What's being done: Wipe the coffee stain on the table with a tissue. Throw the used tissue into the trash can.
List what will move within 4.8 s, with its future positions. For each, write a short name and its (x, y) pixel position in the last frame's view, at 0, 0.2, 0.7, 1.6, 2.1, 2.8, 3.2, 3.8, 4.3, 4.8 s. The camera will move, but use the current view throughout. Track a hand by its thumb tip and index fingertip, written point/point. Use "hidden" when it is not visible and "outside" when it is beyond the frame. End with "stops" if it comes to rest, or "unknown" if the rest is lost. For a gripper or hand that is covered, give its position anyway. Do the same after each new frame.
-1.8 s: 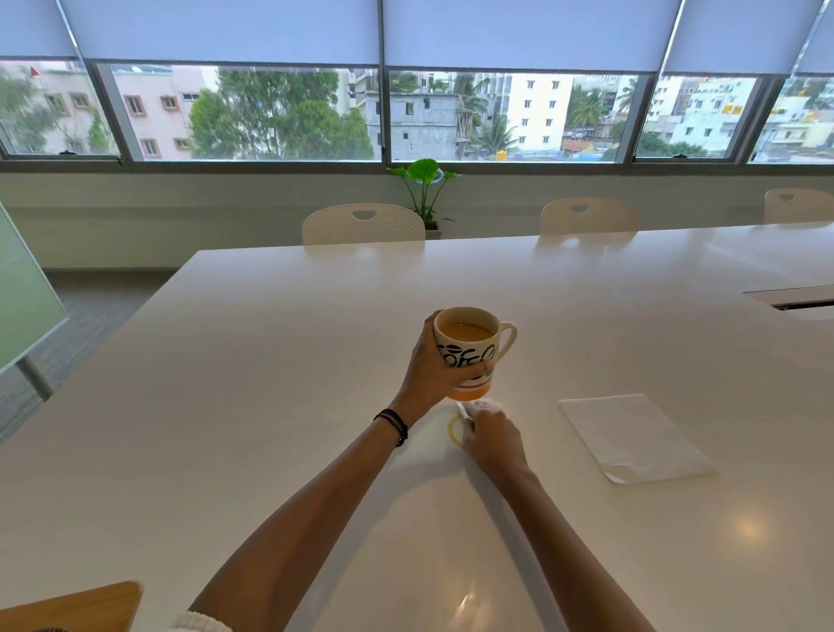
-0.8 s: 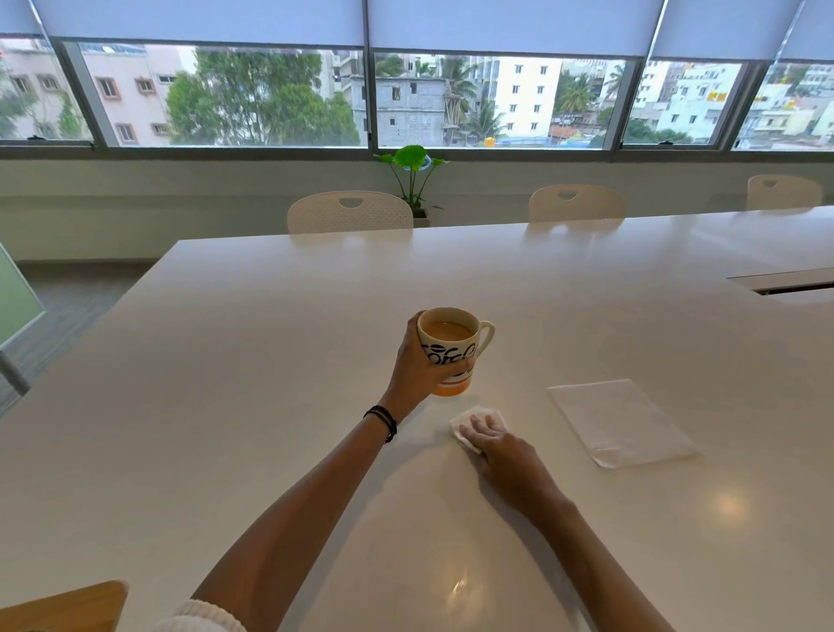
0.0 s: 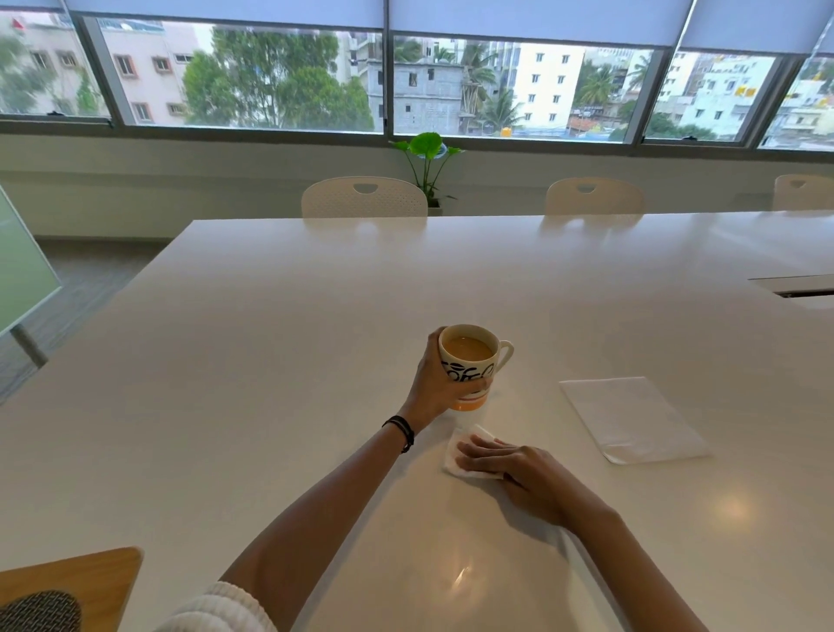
folded coffee-stained tissue: (469, 452) (478, 471) (541, 438) (478, 474) (446, 555) outside outside outside outside outside
left hand: (487, 383)/(455, 332) (489, 387)/(457, 336) (490, 389)/(459, 338) (404, 413)/(384, 373) (317, 456)/(315, 420) outside outside outside outside outside
right hand: (480, 470)/(452, 452) (497, 482)/(460, 471) (555, 441)/(542, 421) (500, 472)/(476, 463) (463, 538)/(436, 534) outside outside outside outside outside

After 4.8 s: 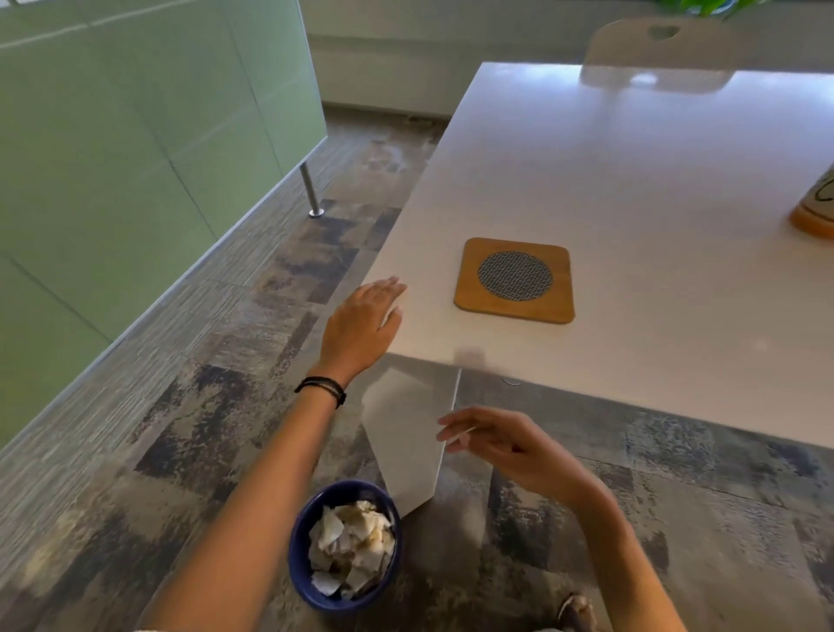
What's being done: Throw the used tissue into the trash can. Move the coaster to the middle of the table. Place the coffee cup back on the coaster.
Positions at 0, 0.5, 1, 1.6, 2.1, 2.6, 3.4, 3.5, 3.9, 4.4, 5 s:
white and orange coffee mug: (817, 206) (817, 206) (817, 206) (817, 206) (817, 206) (817, 206) (817, 206) (817, 206) (817, 206) (817, 206) outside
square wooden coaster with mesh center: (515, 276) (515, 276) (513, 278) (517, 272) (597, 266) (722, 300) (746, 323) (742, 323) (733, 325) (728, 332) (728, 332)
left hand: (397, 307)/(402, 284) (476, 264)/(468, 256) (476, 255)/(452, 259) (471, 248)/(466, 258) (550, 240)/(546, 228) (675, 268)/(672, 247) (704, 277)/(698, 269) (702, 274)/(696, 268) (694, 273)/(692, 264) (749, 231)/(745, 221) outside
right hand: (462, 436)/(438, 422) (568, 317)/(564, 281) (581, 287)/(564, 271) (590, 265)/(584, 249) (674, 261)/(670, 241) (798, 277)/(802, 253) (804, 281)/(798, 263) (799, 283)/(797, 265) (799, 288)/(793, 271) outside outside

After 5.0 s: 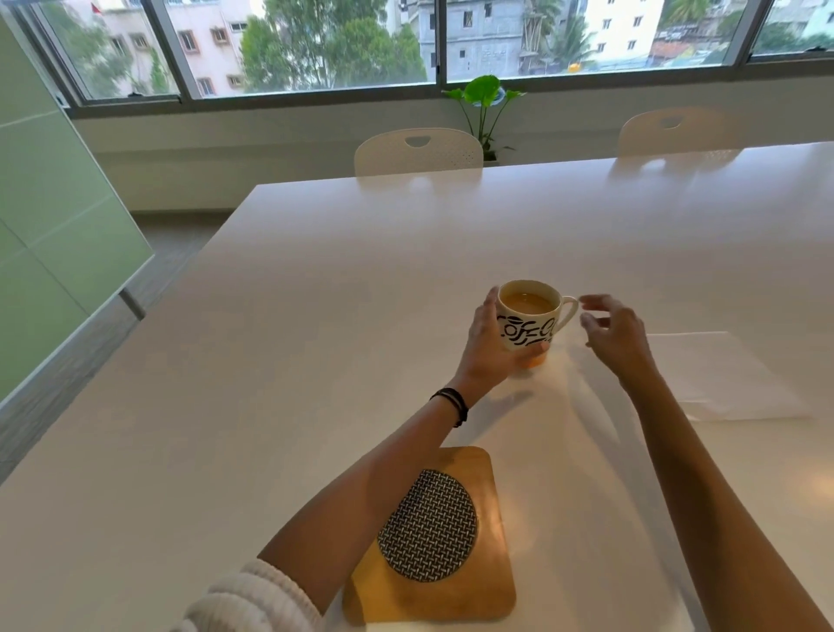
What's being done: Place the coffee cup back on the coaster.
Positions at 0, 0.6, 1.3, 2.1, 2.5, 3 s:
white and orange coffee mug: (528, 322) (526, 321) (485, 337) (446, 415) (436, 462) (424, 489)
left hand: (544, 346)/(494, 289) (546, 342)/(510, 295) (501, 360)/(474, 308) (469, 449)/(439, 372) (455, 509)/(427, 410) (441, 536)/(415, 431)
right hand: (583, 312)/(583, 296) (574, 305)/(563, 304) (532, 322)/(521, 320) (513, 405)/(496, 397) (510, 457)/(488, 446) (496, 487)/(474, 477)

